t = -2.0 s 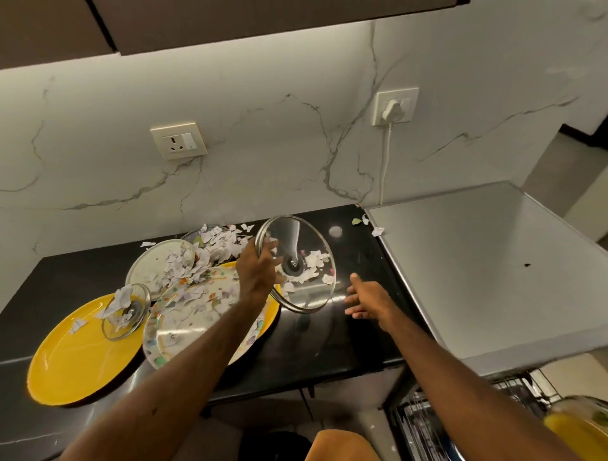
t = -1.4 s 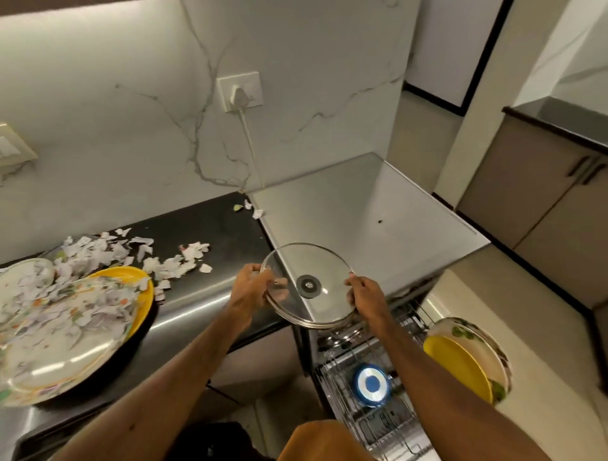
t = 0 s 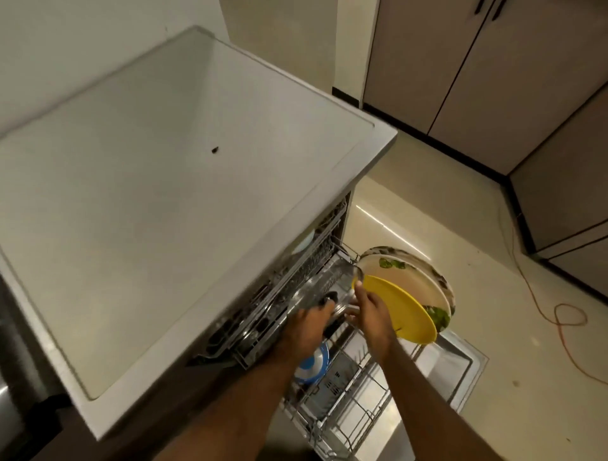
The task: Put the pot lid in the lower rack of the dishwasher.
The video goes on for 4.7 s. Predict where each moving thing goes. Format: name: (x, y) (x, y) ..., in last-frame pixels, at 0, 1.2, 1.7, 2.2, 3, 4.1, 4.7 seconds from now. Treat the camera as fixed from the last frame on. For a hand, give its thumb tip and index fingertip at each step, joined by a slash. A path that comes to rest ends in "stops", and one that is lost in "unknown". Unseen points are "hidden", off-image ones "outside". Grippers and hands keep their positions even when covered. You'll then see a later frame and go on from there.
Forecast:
large glass pot lid: (328, 297) (319, 255) (308, 268) stops
left hand: (321, 322)/(328, 307) (312, 262)/(309, 265) (336, 311)/(334, 276) (206, 314)/(210, 245) outside outside outside
right hand: (354, 284)/(348, 292) (324, 284)/(323, 262) (324, 319)/(328, 261) (174, 311)/(149, 241) outside outside outside

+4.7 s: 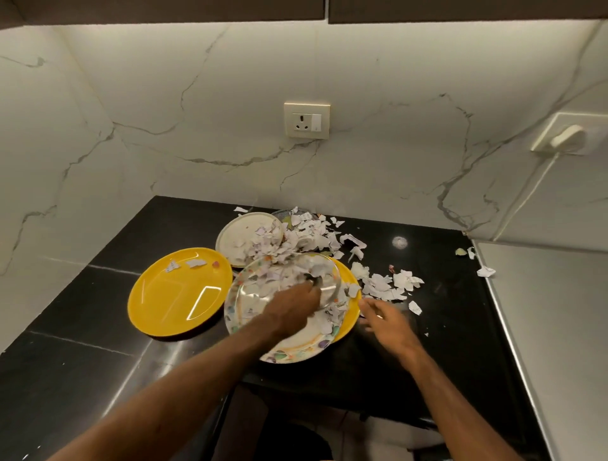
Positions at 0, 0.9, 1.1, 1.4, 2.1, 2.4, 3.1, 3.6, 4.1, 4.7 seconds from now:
small glass pot lid: (313, 280) (372, 328) (371, 331) (386, 343) (565, 412) outside outside outside outside outside
left hand: (306, 304)/(315, 295) (352, 315)/(343, 287) (350, 315)/(342, 302) (353, 287)/(347, 301) (491, 356)/(476, 371) outside outside outside outside outside
right hand: (358, 301)/(359, 301) (383, 325)/(374, 328) (384, 331)/(377, 330) (396, 339)/(390, 338) (554, 401)/(535, 400) outside outside outside outside outside

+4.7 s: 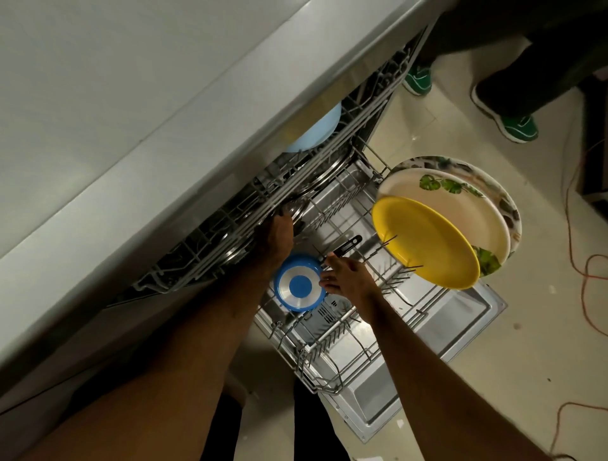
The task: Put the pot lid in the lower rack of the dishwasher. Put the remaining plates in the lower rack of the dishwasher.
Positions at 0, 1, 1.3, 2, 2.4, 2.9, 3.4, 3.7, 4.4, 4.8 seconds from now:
left hand: (288, 228)/(279, 216) (306, 259)/(312, 216) (316, 287)/(342, 187) unknown
right hand: (329, 254)/(324, 265) (314, 256)/(341, 221) (303, 257)/(378, 153) unknown

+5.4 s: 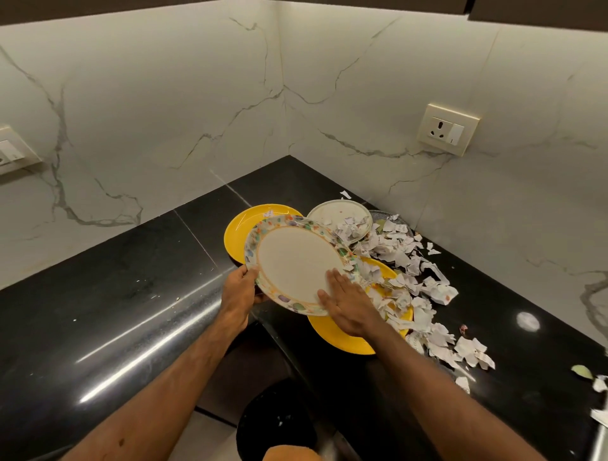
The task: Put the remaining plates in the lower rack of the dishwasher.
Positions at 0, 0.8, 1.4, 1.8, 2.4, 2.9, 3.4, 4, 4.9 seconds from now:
white plate with colorful patterned rim: (302, 264) (307, 279) (322, 292) (297, 260) (312, 258) (333, 260) (390, 305) (454, 383) outside
left hand: (256, 270)/(267, 270) (257, 269)/(268, 273) (266, 268)/(277, 277) (246, 260)/(258, 264) (259, 255)/(271, 257) (277, 253)/(287, 257) (348, 264)/(351, 278) (405, 328)/(403, 338) outside
right hand: (325, 291)/(334, 272) (353, 274)/(373, 263) (325, 263)/(338, 241) (358, 270)/(376, 255) (355, 277)/(367, 257) (392, 277)/(392, 268) (470, 341)/(465, 339) outside outside

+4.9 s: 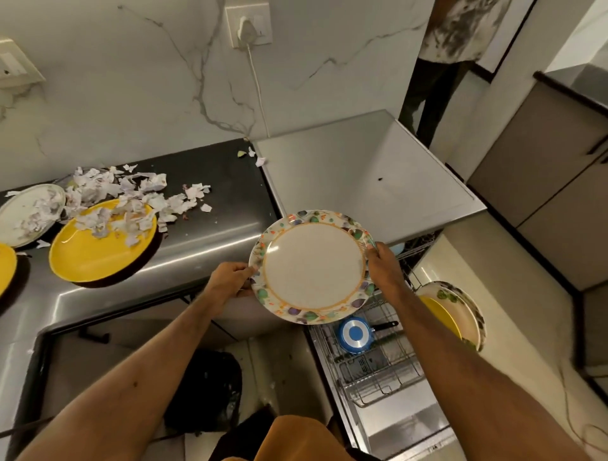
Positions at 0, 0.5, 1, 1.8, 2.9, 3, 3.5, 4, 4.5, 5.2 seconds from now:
white plate with colorful patterned rim: (313, 266) (324, 286) (349, 319) (429, 315) (432, 330) (431, 332) (426, 334) (436, 329) (427, 312) (427, 312)
left hand: (256, 269)/(257, 273) (267, 288)/(265, 293) (290, 322)/(288, 323) (387, 296)/(384, 289) (417, 292)/(421, 292) (419, 293)/(420, 293) (416, 300)/(422, 296) (421, 306)/(433, 291) (440, 305)/(453, 282) (328, 293)/(324, 257)
right hand: (370, 248)/(366, 250) (385, 276)/(380, 279) (415, 313)/(408, 314) (493, 351)/(490, 347) (454, 368)/(456, 356) (452, 367)/(454, 356) (447, 364)/(446, 360) (456, 355)/(462, 350) (462, 313)/(474, 300) (354, 270)/(361, 247)

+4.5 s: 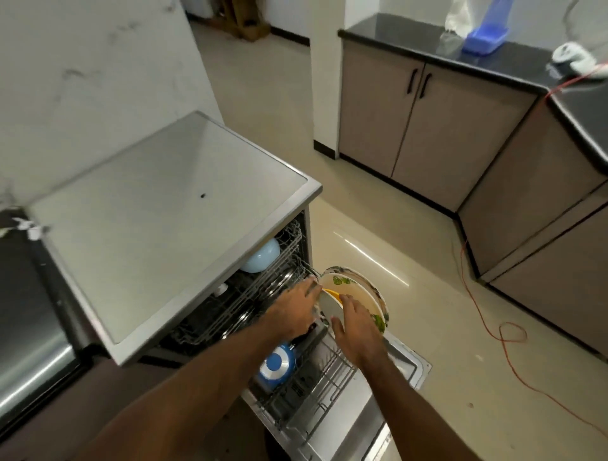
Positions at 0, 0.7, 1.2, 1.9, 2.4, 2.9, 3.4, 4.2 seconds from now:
left hand: (311, 314)/(317, 280) (131, 398)/(113, 347) outside outside outside outside outside outside
right hand: (331, 315)/(342, 292) (157, 347)/(167, 306) outside outside outside outside outside outside

